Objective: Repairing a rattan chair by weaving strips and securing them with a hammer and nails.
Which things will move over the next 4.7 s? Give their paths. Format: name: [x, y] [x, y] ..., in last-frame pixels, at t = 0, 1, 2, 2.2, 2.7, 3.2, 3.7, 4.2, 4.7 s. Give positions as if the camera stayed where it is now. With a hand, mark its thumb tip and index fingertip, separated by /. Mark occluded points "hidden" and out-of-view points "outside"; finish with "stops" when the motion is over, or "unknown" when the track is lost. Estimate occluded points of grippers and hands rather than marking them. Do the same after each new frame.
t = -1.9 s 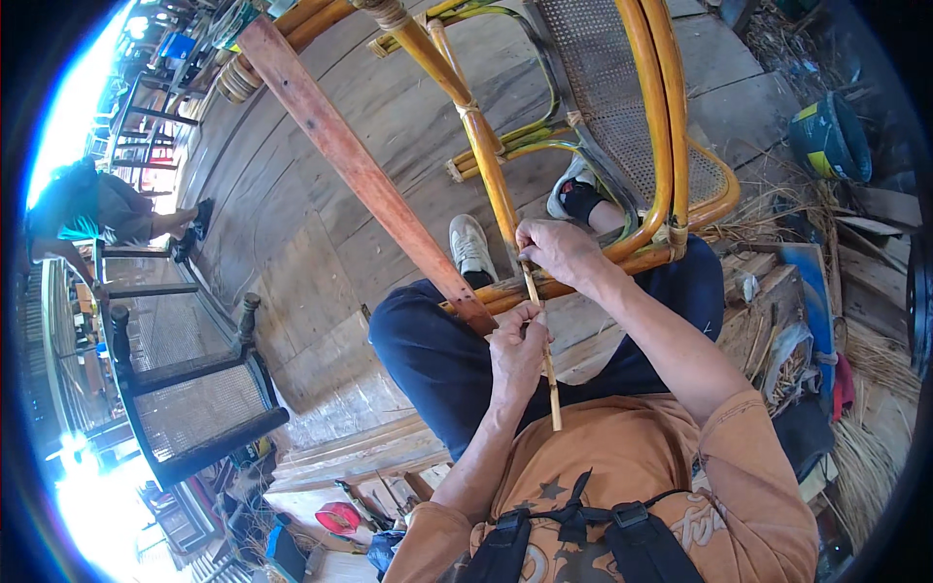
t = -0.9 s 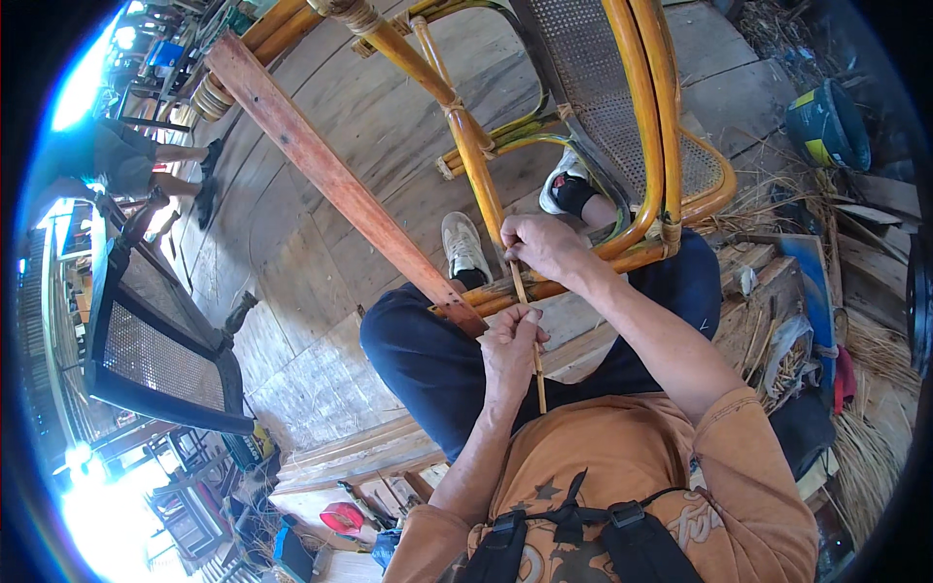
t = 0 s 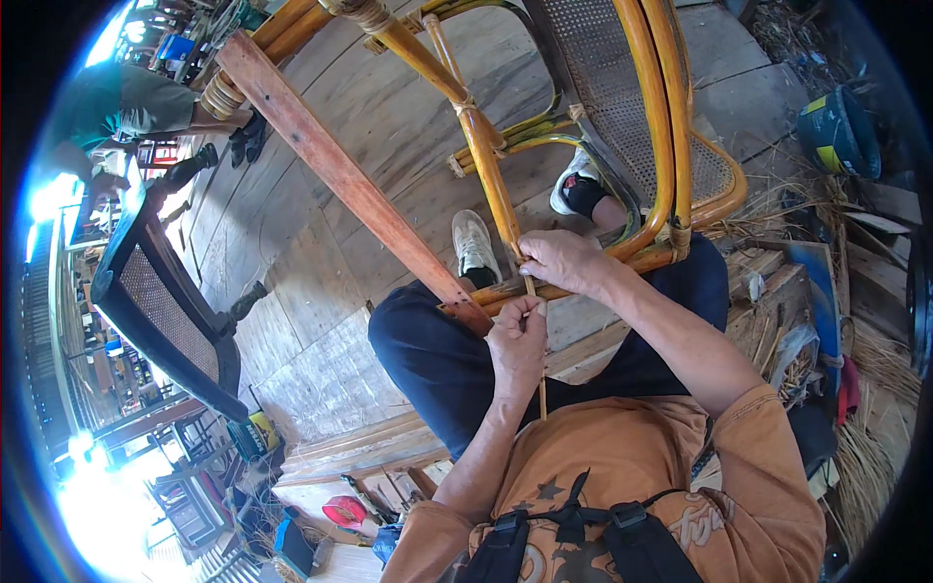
left hand: [541, 304]/[543, 303] [546, 322]/[549, 323] [548, 314]/[547, 314] [548, 321]/[547, 317] [527, 289]/[525, 281] [526, 287]/[522, 278] [521, 281]/[518, 272] [500, 256]/[498, 250] [499, 252]/[499, 249]
right hand: [525, 270]/[528, 257] [525, 253]/[525, 248] [522, 255]/[527, 241] [524, 256]/[530, 241] [520, 258]/[527, 242] [546, 284]/[552, 289] [532, 308]/[527, 320] [527, 304]/[528, 314] [535, 303]/[529, 308]

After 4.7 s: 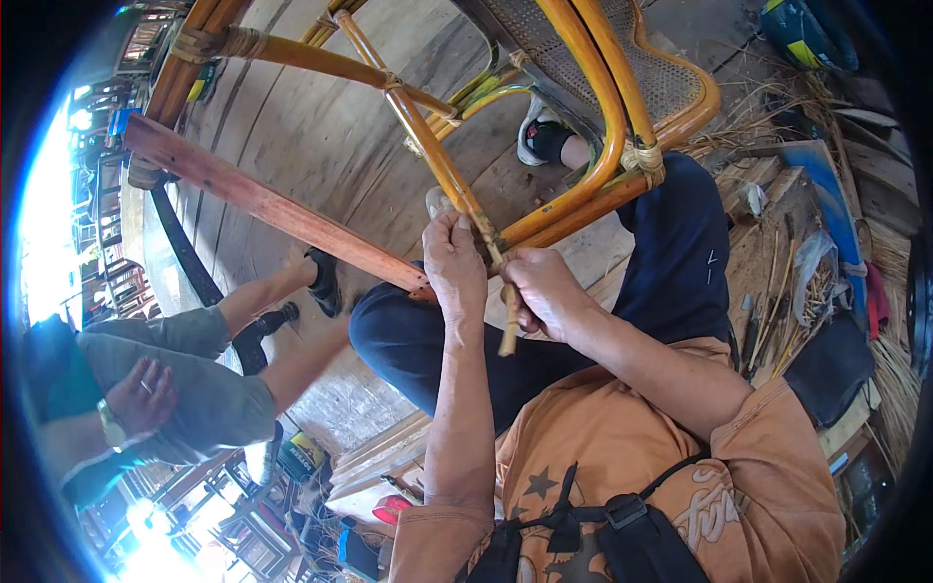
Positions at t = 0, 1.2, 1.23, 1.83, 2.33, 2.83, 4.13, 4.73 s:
thin rattan strip: [504, 280] [501, 284] [502, 284] [500, 287] [508, 313] [480, 310] [499, 280] [511, 289]
hammer with black grip: hidden hidden hidden hidden hidden [745, 361] [762, 395] [598, 274]
right hand: [506, 268]/[501, 275] [504, 270]/[498, 277] [504, 270]/[499, 276] [501, 269]/[495, 275] [539, 265]/[534, 274] [749, 339]/[752, 336] [781, 368]/[766, 374] [602, 300]/[614, 297]

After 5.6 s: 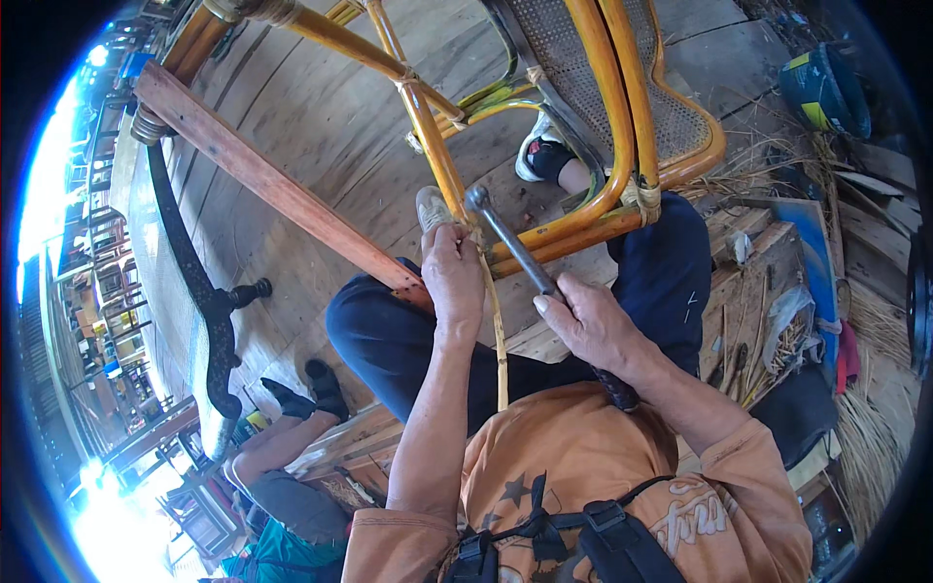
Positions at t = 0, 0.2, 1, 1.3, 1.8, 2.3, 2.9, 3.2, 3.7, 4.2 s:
thin rattan strip: [497, 313] [493, 314] [505, 321] [507, 319] [512, 320] [515, 311] [519, 294] [517, 320] stops
hammer with black grip: [547, 289] [549, 299] [548, 288] [553, 290] [557, 284] [560, 290] [579, 263] [570, 260] [575, 269] [568, 274]
left hand: [465, 240]/[461, 233] [465, 241]/[460, 235] [459, 248]/[462, 233] [459, 247]/[464, 234] [465, 255]/[466, 235] [510, 295]/[486, 283] [498, 268]/[509, 282] [501, 277]/[514, 292] [492, 266]/[509, 290] [488, 265]/[507, 289]
right hand: [539, 305]/[559, 310] [539, 303]/[560, 307] [544, 303]/[565, 307] [545, 302]/[567, 308] [548, 294]/[570, 300] [551, 295]/[567, 308] [570, 270]/[585, 285] [562, 274]/[576, 286] [565, 283]/[574, 289] [559, 294]/[572, 300]

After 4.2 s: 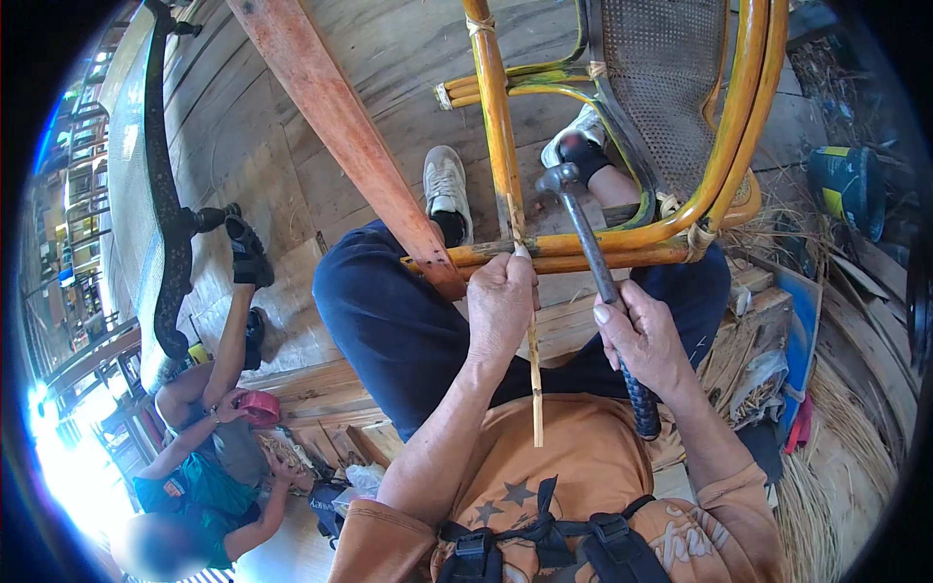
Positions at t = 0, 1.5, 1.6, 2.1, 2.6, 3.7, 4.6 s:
thin rattan strip: [532, 324] [523, 326] [526, 326] [525, 328] [525, 332] [526, 332] [509, 342]
hammer with black grip: [608, 291] [603, 279] [598, 290] [596, 292] [585, 306] [579, 304] [633, 450]
left hand: [519, 255]/[532, 285] [514, 252]/[524, 285] [512, 254]/[525, 285] [513, 257]/[526, 286] [515, 257]/[526, 287] [515, 256]/[524, 286] [484, 238]/[471, 219]
right hand: [596, 310]/[603, 317] [596, 299]/[610, 311] [585, 303]/[604, 316] [587, 310]/[599, 313] [582, 308]/[594, 311] [574, 314]/[590, 315] [636, 427]/[642, 414]

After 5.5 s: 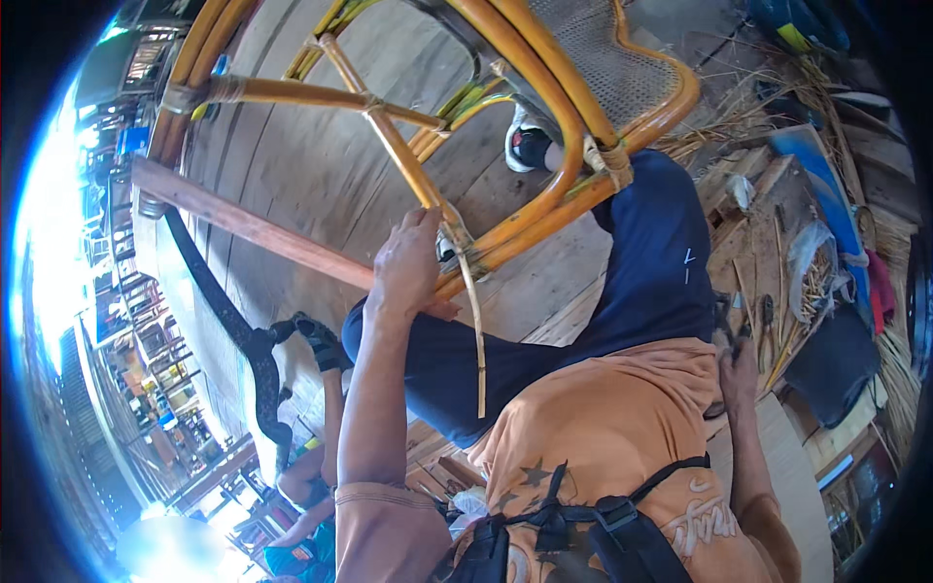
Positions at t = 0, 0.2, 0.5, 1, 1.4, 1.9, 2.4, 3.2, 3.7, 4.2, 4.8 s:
thin rattan strip: [477, 313] [477, 313] [477, 313] [477, 313] [477, 313] [477, 313] [477, 313] [463, 325] [496, 324] [523, 313] [534, 314]
hammer with black grip: hidden hidden hidden hidden hidden hidden hidden [714, 355] [720, 340] [729, 312] [543, 269]
metal shears: [725, 343] [748, 346] [736, 322] [520, 220] [490, 215] [486, 217] [725, 268] [737, 346] stops
left hand: [424, 241]/[437, 214] [425, 245]/[442, 217] [424, 229]/[443, 211] [429, 218]/[440, 213] [440, 216]/[440, 212] [438, 215]/[442, 210] [408, 289]/[412, 288] [445, 266]/[470, 276] [478, 275]/[499, 279] [490, 266]/[511, 282] [493, 265]/[513, 282]
right hand: [726, 352]/[737, 340] [748, 355]/[764, 336] [725, 353]/[732, 314] [544, 247]/[560, 207] [506, 234]/[520, 199] [502, 237]/[516, 203] [705, 286]/[728, 271] [714, 341]/[717, 340] [731, 315]/[732, 307] [747, 265]/[746, 248] [546, 281]/[567, 274]

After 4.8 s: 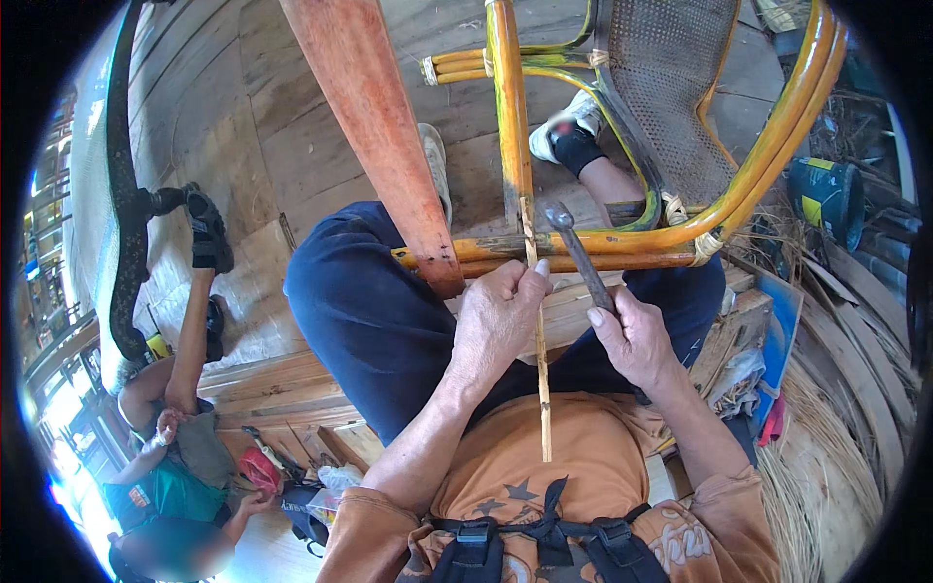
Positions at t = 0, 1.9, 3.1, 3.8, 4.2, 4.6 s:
thin rattan strip: [539, 329] [509, 321] [504, 326] [516, 322] [529, 317] [544, 320]
hammer with black grip: [604, 303] [611, 453] [611, 453] hidden hidden hidden
thin glue stick: [673, 384] [673, 384] [722, 323] [746, 333] [648, 230] [561, 185]
left hand: [541, 265]/[540, 289] [498, 255]/[503, 283] [489, 250]/[490, 283] [516, 262]/[524, 283] [531, 263]/[531, 282] [544, 267]/[536, 288]
right hand: [589, 312]/[605, 312] [711, 334]/[716, 332] [731, 320]/[726, 315] [763, 353]/[760, 344] [694, 216]/[682, 220] [583, 154]/[581, 160]

